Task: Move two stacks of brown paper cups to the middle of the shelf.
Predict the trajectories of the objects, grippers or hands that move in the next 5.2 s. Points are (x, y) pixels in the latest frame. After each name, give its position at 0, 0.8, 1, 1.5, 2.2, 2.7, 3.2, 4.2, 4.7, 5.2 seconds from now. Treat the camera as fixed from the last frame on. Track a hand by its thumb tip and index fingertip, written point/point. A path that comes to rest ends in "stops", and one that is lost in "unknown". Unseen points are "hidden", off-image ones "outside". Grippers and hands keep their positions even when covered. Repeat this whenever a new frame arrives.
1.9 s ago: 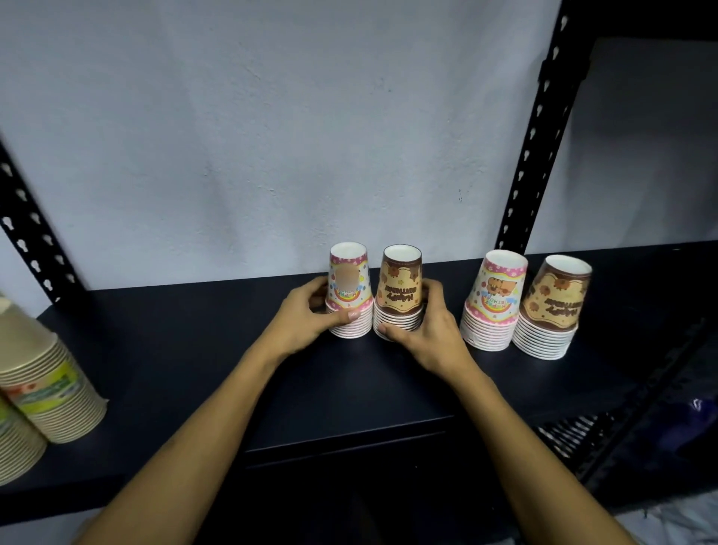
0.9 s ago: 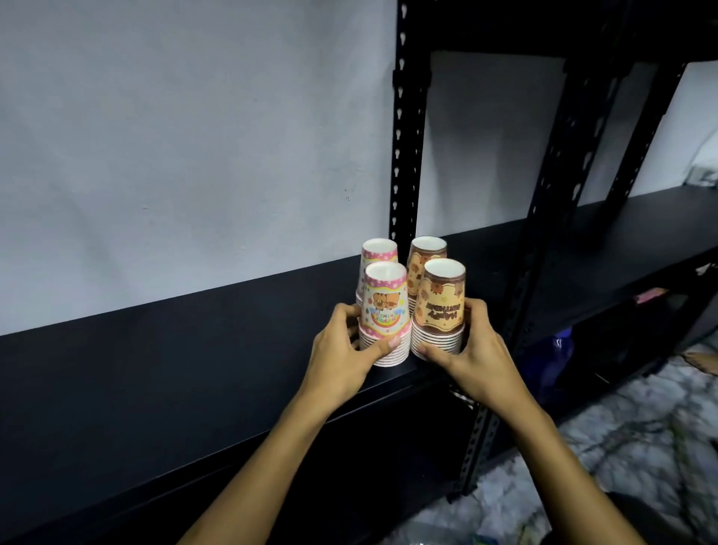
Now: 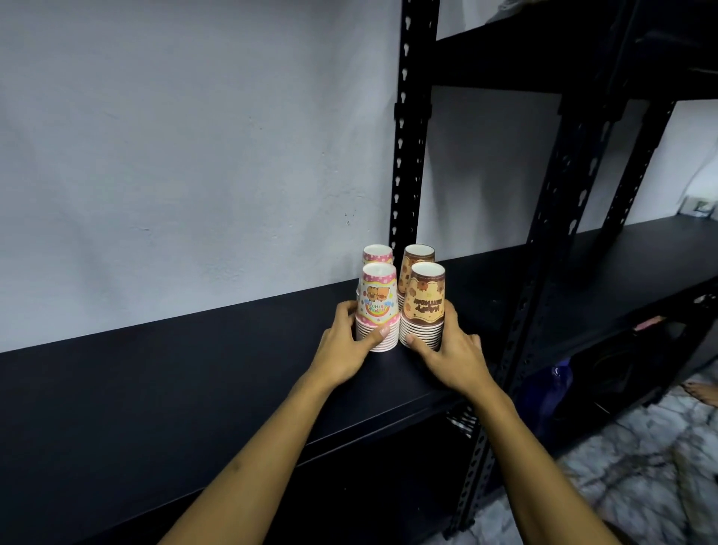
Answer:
brown birthday paper cup stack: (424, 306) (390, 327) stops
tan paper cup stack with yellow label: outside outside outside outside outside outside outside (68, 403) (97, 346) (123, 296)
tan paper cup stack with yellow label: outside outside outside outside outside outside outside (116, 388) (132, 335) (146, 288)
left hand: (388, 333)/(359, 307) (304, 434)/(288, 392) (195, 453)/(180, 418) (120, 455)/(100, 421) outside outside outside (169, 424)/(126, 387) (185, 384)/(152, 348) (191, 339)/(162, 306)
right hand: (404, 337)/(438, 300) (335, 409)/(353, 370) (273, 418)/(286, 376) (134, 433)/(148, 393) outside outside (26, 437)/(23, 392) (163, 414)/(179, 363) (181, 370)/(189, 326) (188, 329)/(197, 295)

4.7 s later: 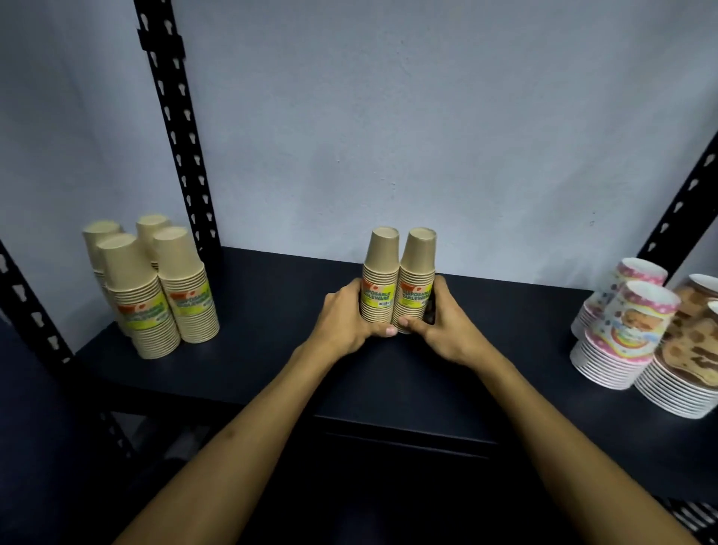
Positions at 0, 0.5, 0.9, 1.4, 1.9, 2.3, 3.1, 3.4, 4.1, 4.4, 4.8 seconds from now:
tan paper cup stack with yellow label: (379, 279) (388, 241) (387, 236) (389, 235) (380, 235) stops
tan paper cup stack with yellow label: (415, 280) (417, 240) (413, 235) (415, 233) (409, 238) stops
tan paper cup stack with yellow label: (138, 298) (138, 298) (138, 298) (138, 298) (138, 298) (138, 298) (139, 299) (166, 302) (375, 286) stops
tan paper cup stack with yellow label: (185, 287) (185, 287) (185, 287) (185, 287) (185, 287) (185, 287) (185, 288) (211, 292) (412, 290) stops
left hand: (398, 332)/(377, 289) (402, 293)/(383, 255) (400, 285)/(380, 254) (397, 286)/(378, 258) (372, 303)/(355, 276) (341, 347)/(326, 321) (137, 261)/(110, 233) (158, 266)/(144, 237) (385, 270)/(372, 244) (389, 321)/(368, 279) (388, 324)/(371, 288)
right hand: (399, 319)/(413, 282) (402, 283)/(415, 254) (400, 280)/(415, 255) (399, 281)/(415, 256) (410, 297)/(425, 281) (393, 335)/(408, 312) (179, 308)/(194, 262) (205, 307)/(217, 265) (407, 306)/(420, 280) (408, 314)/(420, 292) (406, 327)/(418, 298)

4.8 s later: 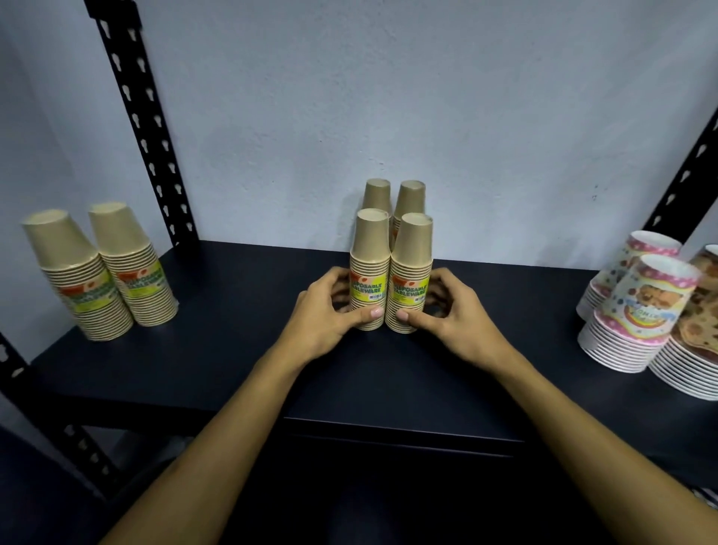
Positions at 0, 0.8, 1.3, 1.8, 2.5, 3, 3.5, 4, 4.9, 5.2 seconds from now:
tan paper cup stack with yellow label: (369, 270) (378, 245) (373, 239) (374, 238) (373, 201) stops
tan paper cup stack with yellow label: (409, 273) (413, 244) (406, 238) (406, 237) (411, 205) stops
tan paper cup stack with yellow label: (80, 276) (80, 276) (80, 276) (80, 276) (80, 276) (80, 276) (77, 276) (118, 279) (350, 278) (377, 275)
tan paper cup stack with yellow label: (133, 265) (133, 265) (133, 265) (133, 265) (133, 265) (133, 265) (133, 265) (160, 268) (391, 284) (417, 283)
left hand: (381, 314)/(361, 276) (389, 286)/(368, 261) (386, 280)/(363, 258) (387, 280)/(365, 257) (375, 331)/(344, 293) (280, 365)/(260, 320) (97, 258)/(19, 209) (130, 291)/(102, 267) (360, 300)/(347, 260) (385, 302)/(364, 254)
right hand: (400, 315)/(412, 283) (403, 287)/(415, 266) (398, 283)/(413, 264) (399, 282)/(411, 260) (391, 325)/(416, 297) (315, 348)/(331, 315) (133, 274)/(157, 232) (146, 290)/(167, 255) (368, 304)/(393, 270) (394, 314)/(419, 279)

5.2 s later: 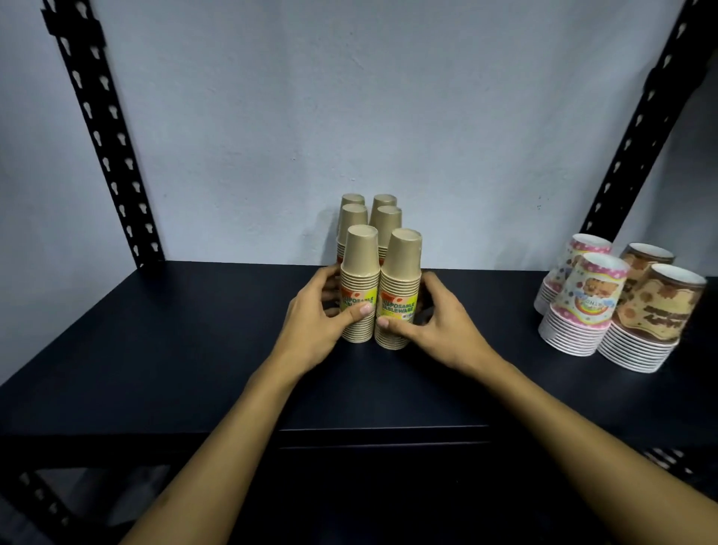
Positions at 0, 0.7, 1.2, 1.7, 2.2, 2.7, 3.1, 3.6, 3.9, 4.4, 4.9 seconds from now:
tan paper cup stack with yellow label: (359, 284) (355, 277) (354, 273) (353, 273) (353, 273) (350, 275) (349, 288) (349, 307) stops
tan paper cup stack with yellow label: (398, 289) (392, 278) (390, 274) (390, 274) (390, 274) (386, 276) (390, 288) (394, 306) stops
left hand: (370, 308)/(346, 265) (366, 311)/(343, 275) (365, 309)/(341, 276) (336, 261)/(319, 255) (327, 220)/(334, 238) (338, 235)/(366, 248) (336, 244)/(366, 260) (340, 258)/(371, 270) (300, 258)/(310, 268) (367, 351)/(342, 320) (367, 350)/(341, 321)
right hand: (380, 319)/(399, 285) (380, 312)/(403, 290) (380, 310)/(397, 288) (435, 250)/(426, 263) (422, 213)/(397, 229) (402, 236)/(371, 250) (404, 248)/(373, 265) (412, 257)/(379, 273) (438, 260)/(407, 263) (392, 350)/(398, 324) (394, 349)/(400, 324)

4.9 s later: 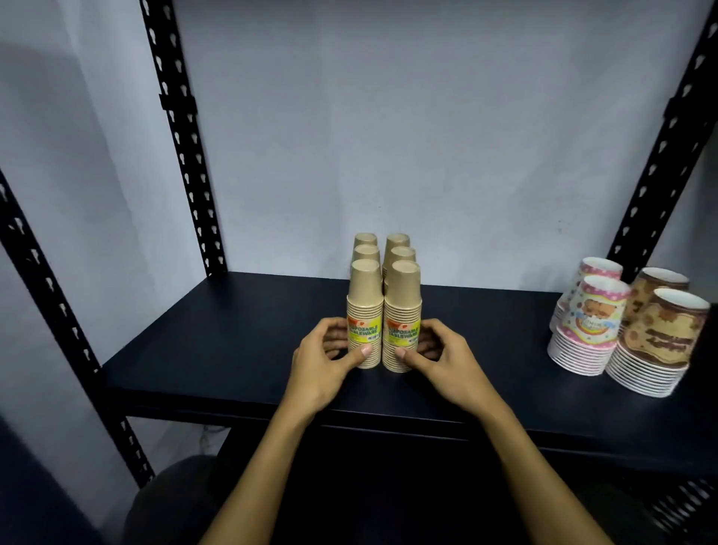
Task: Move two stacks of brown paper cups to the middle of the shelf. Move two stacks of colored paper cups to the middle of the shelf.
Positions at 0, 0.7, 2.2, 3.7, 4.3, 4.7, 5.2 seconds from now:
pink patterned paper cup stack: (589, 325) (589, 325) (589, 325) (495, 326) (436, 300) stops
brown birthday paper cup stack: (659, 343) (659, 343) (659, 343) (550, 333) (482, 306) (476, 303) (476, 302)
left hand: (372, 349)/(354, 325) (372, 349)/(352, 323) (580, 320)/(550, 302) (519, 313)/(513, 284) (448, 281)/(448, 258) (444, 280)/(441, 258) (444, 283)/(441, 261)
right hand: (397, 351)/(404, 331) (395, 349)/(404, 326) (636, 318)/(646, 308) (556, 328)/(566, 288) (482, 299)/(494, 265) (474, 295)/(488, 262) (478, 273)/(481, 251)

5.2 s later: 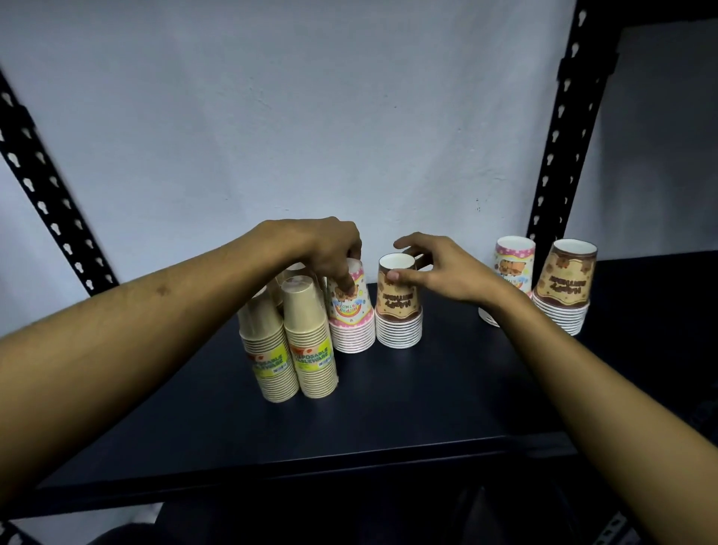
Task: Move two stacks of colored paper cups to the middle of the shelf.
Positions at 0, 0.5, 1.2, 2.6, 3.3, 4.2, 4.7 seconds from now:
pink patterned paper cup stack: (510, 275) (510, 275) (510, 275) (511, 280) (500, 309) (417, 364) (425, 353)
brown birthday paper cup stack: (565, 287) (565, 287) (565, 287) (565, 284) (563, 315) (490, 375) (496, 375)
left hand: (356, 290)/(354, 264) (356, 289)/(355, 260) (354, 291)/(355, 260) (518, 314)/(480, 283) (507, 348)/(471, 310) (436, 408)/(391, 362) (435, 384)/(401, 337)
right hand: (389, 275)/(394, 247) (393, 274)/(392, 249) (392, 276)/(392, 258) (539, 314)/(571, 289) (534, 354)/(564, 319) (463, 416)/(489, 350) (478, 412)/(495, 351)

